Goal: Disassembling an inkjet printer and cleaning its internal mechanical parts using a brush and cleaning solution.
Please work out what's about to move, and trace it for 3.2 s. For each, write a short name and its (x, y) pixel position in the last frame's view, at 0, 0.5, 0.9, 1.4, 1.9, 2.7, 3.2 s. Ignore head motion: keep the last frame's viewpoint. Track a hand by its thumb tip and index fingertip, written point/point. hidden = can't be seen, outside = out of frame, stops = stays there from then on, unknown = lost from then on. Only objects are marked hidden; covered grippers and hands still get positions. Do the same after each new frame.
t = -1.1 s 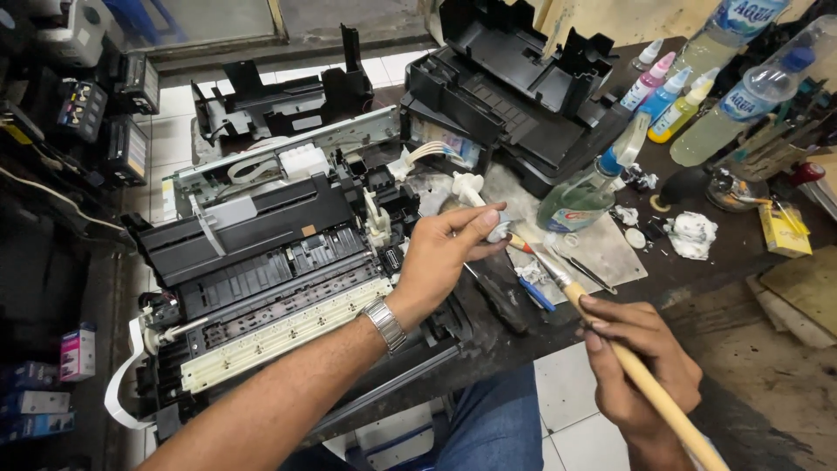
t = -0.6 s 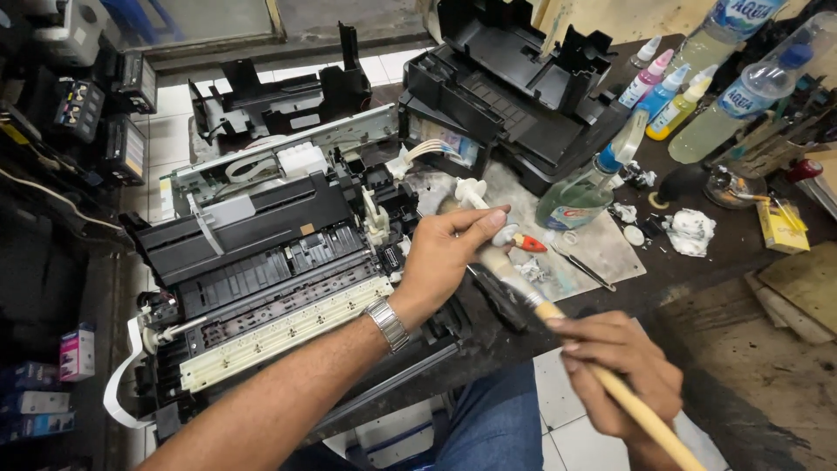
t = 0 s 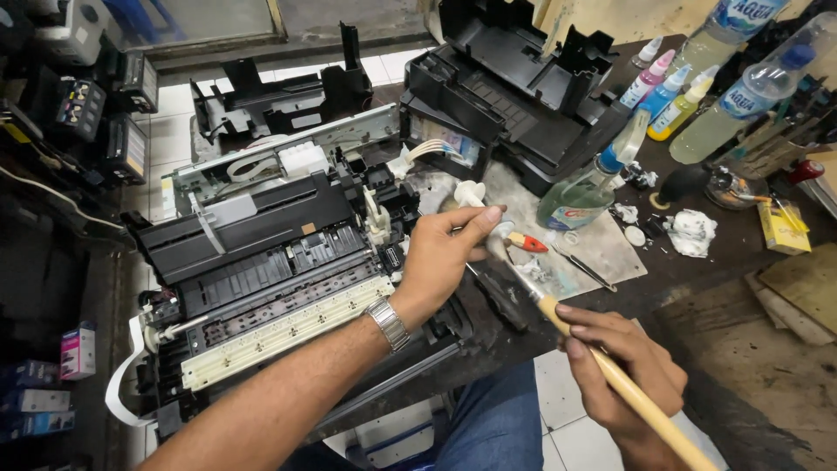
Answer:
wooden-handled paintbrush: (603, 362) (605, 367) (624, 356) (634, 357) (629, 357) (593, 371) (612, 368)
right hand: (574, 336)/(578, 333) (583, 343)/(581, 339) (598, 329)/(595, 327) (622, 335)/(612, 330) (606, 329)/(601, 331) (566, 345)/(566, 343) (590, 336)/(592, 336)

